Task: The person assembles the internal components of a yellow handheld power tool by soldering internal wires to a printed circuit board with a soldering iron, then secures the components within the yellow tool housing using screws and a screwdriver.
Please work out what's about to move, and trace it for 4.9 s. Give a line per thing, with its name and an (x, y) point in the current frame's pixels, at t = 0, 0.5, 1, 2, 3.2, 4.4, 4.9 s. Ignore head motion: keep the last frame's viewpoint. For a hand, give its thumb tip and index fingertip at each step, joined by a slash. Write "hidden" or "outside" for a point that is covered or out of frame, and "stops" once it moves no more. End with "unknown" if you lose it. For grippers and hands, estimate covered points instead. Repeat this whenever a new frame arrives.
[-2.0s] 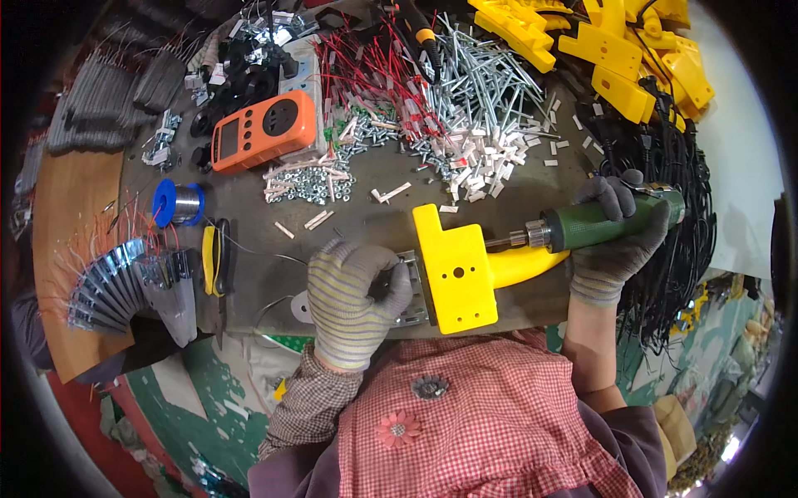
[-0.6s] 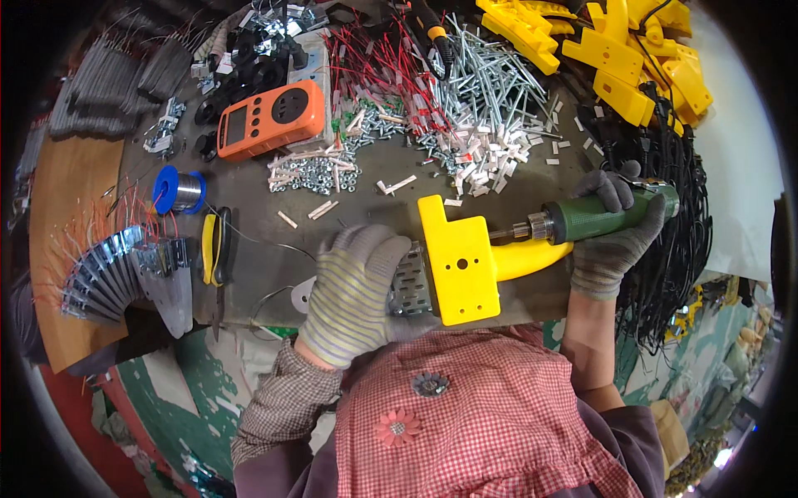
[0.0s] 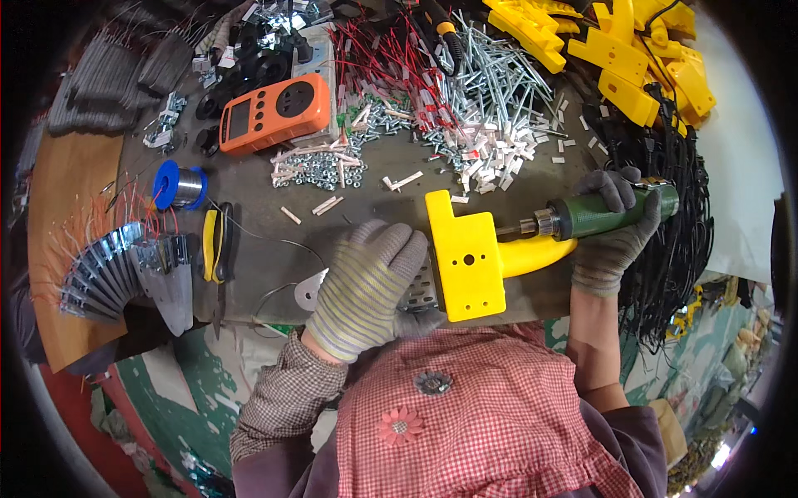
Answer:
green electric screwdriver: (596, 212) (618, 226) (617, 286) (605, 280) stops
left hand: (437, 316)/(419, 238) (375, 242)/(360, 211) (340, 171)/(335, 171) (425, 314)/(417, 308) (428, 315)/(424, 302) stops
right hand: (662, 198)/(637, 173) (688, 223)/(665, 185) (678, 285)/(662, 249) (673, 271)/(651, 246) (670, 269)/(649, 246) (661, 269)/(641, 240) (658, 264)/(641, 235)

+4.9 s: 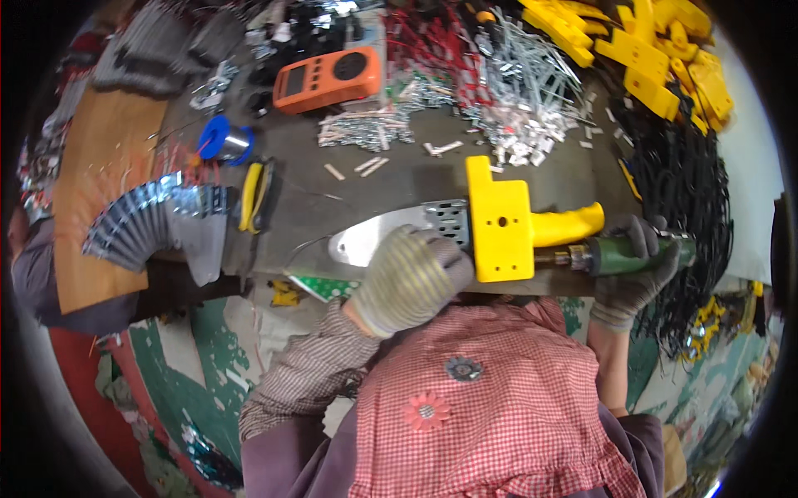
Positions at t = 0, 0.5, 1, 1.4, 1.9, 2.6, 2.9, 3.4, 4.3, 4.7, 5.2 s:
green electric screwdriver: (623, 254) (670, 242) (627, 205) (620, 197) (619, 197) (655, 198) (741, 199) (710, 205) stops
yellow tool housing with metal plate: (501, 222) (500, 219) (500, 219) (500, 219) (500, 219) (500, 219) (500, 219) (499, 220) (482, 242) stops
yellow and black pliers: (257, 195) (259, 186) (289, 221) (400, 169) (409, 150) (302, 231) (203, 190) (249, 183) stops
left hand: (455, 278)/(453, 267) (287, 207)/(255, 191) (312, 203)/(263, 141) (443, 190)/(368, 62) (484, 173)/(414, 58) (367, 158)/(323, 115) (228, 191)/(208, 173) (402, 263)/(388, 199) (398, 219)/(409, 177) (438, 66)/(436, 64) (445, 56)/(449, 48)
right hand: (677, 247)/(662, 219) (728, 252)/(715, 211) (698, 204)/(674, 172) (687, 189)/(661, 161) (683, 185)/(659, 159) (719, 212)/(691, 158) (741, 193)/(755, 173) (561, 241)/(561, 197) (498, 114)/(501, 100) (540, 133)/(536, 110) (501, 188)/(502, 176)

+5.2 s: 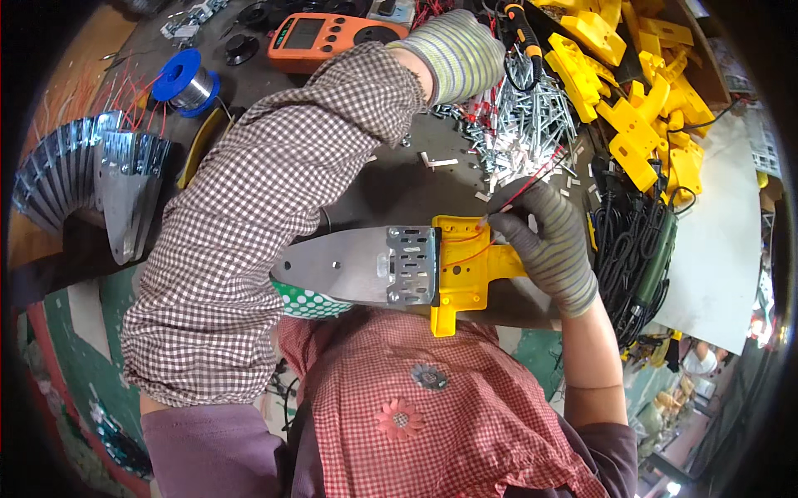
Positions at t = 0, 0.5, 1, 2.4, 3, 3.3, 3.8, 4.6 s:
yellow tool housing with metal plate: (458, 269) (458, 269) (458, 269) (458, 269) (462, 279) (460, 275) (463, 272) (467, 319)
indicator light with red and black leads: (521, 193) (515, 248) (513, 225) (556, 281) (506, 260) (499, 243) (478, 208) (515, 332)
indicator light with red and black leads: hidden hidden (461, 172) (492, 202) (477, 175) (470, 170) (471, 260) (466, 372)
left hand: (472, 68)/(478, 61) (557, 124)/(563, 97) (449, 175)/(454, 156) (486, 221)/(482, 204) (479, 192)/(485, 178) (479, 188)/(483, 175) (376, 354)/(371, 325) (456, 358)/(450, 303)
right hand: (496, 223)/(499, 211) (486, 243)/(482, 228) (503, 227)/(500, 214) (512, 286)/(518, 270) (476, 246)/(472, 232) (471, 239)/(466, 227) (490, 254)/(507, 221) (471, 343)/(479, 307)

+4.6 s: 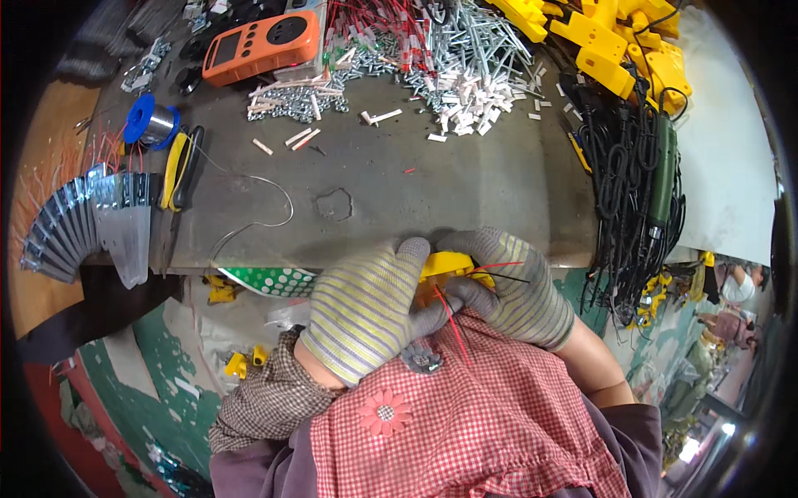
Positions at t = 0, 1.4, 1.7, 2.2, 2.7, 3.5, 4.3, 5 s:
yellow tool housing with metal plate: (445, 266) (455, 294) (447, 328) (420, 229) stops
indicator light with red and black leads: (494, 269) (498, 308) (500, 370) (426, 148) (414, 129) (429, 134) stops
indicator light with red and black leads: (454, 324) (489, 302) (488, 384) (416, 153) (396, 135) (422, 149) (401, 165) (428, 180)
left hand: (442, 311)/(419, 252) (454, 327)/(438, 284) (439, 385)/(437, 332) (388, 199)/(378, 167) (395, 167)/(384, 153) (408, 159)/(401, 149) (395, 183)/(392, 166) (407, 192)/(406, 174)
right hand: (449, 290)/(448, 250) (448, 321)/(458, 279) (472, 362)/(482, 329) (426, 198)/(446, 166) (423, 152)/(425, 134) (417, 171)/(420, 156) (406, 198)/(411, 182) (448, 184)/(452, 153)

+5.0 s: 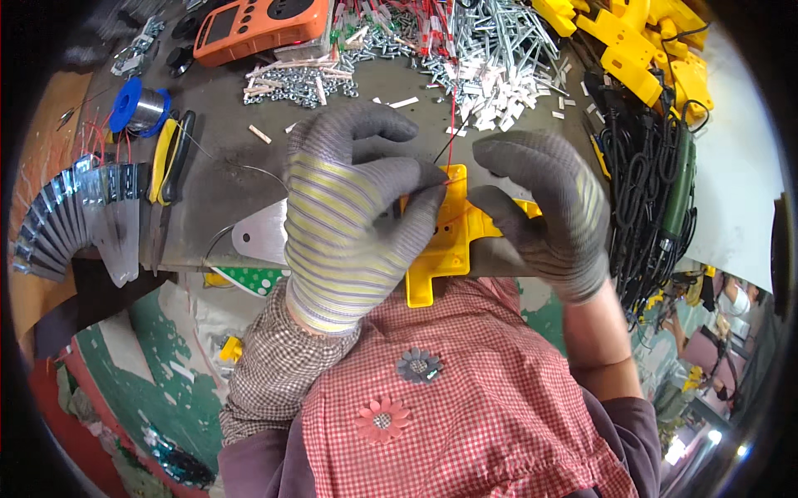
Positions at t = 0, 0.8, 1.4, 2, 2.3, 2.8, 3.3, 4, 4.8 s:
indicator light with red and black leads: (449, 182) (464, 199) (465, 202) (460, 211) (460, 201) (453, 199) (453, 192) (445, 195) (436, 199)
small white insulating sleeve: hidden hidden hidden hidden hidden hidden (493, 186) (458, 196) (419, 208)
left hand: (424, 193)/(424, 174) (431, 209)/(433, 197) (444, 217)/(444, 199) (431, 221)/(434, 202) (433, 212)/(426, 196) (430, 211)/(424, 194) (431, 210)/(424, 189) (422, 211)/(431, 176) (425, 219)/(420, 179)
right hand: (472, 188)/(480, 155) (468, 237)/(472, 216) (487, 219)/(491, 211) (472, 228)/(479, 220) (506, 131)/(507, 121) (500, 133)/(496, 117) (495, 193)/(493, 173) (454, 199)/(465, 180) (556, 182)/(573, 157)

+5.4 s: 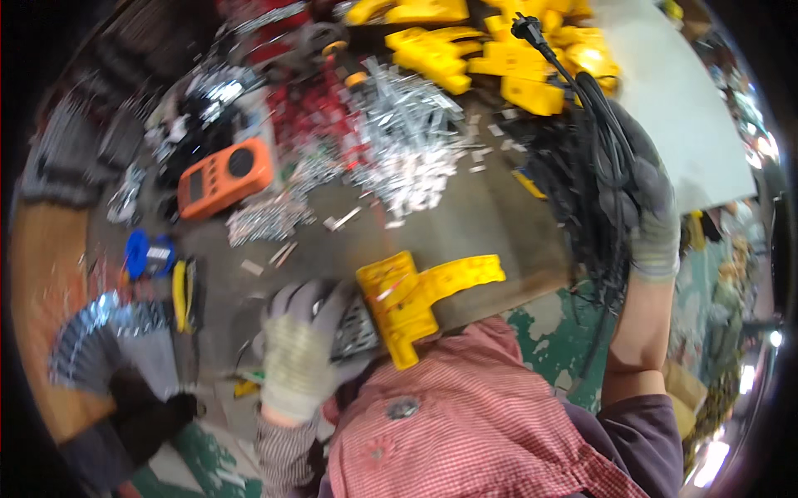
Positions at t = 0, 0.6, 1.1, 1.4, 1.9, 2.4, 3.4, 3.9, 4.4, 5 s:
bundled black power cord: (607, 143) (491, 153) (493, 161) (488, 162) (490, 163) (489, 161) (486, 162) stops
white insulating sleeve: hidden hidden hidden (375, 286) (385, 287) (397, 293) (459, 278) (447, 275) (437, 273) (429, 309)
left hand: (360, 360)/(344, 294) (283, 248)/(277, 244) (284, 247)/(278, 244) (359, 295)/(350, 279) (371, 298)/(364, 283) (384, 305)/(382, 287) (368, 374)/(352, 368) (397, 324)/(390, 313) (386, 323)/(383, 313) (385, 308)/(377, 297)
right hand: (629, 151)/(598, 109) (506, 179)/(520, 131) (422, 310)/(427, 289) (436, 290)/(435, 279) (436, 305)/(439, 291) (449, 305)/(443, 291) (468, 281)/(457, 276) (427, 314)/(421, 306) (436, 287)/(434, 280) (394, 267)/(390, 255)

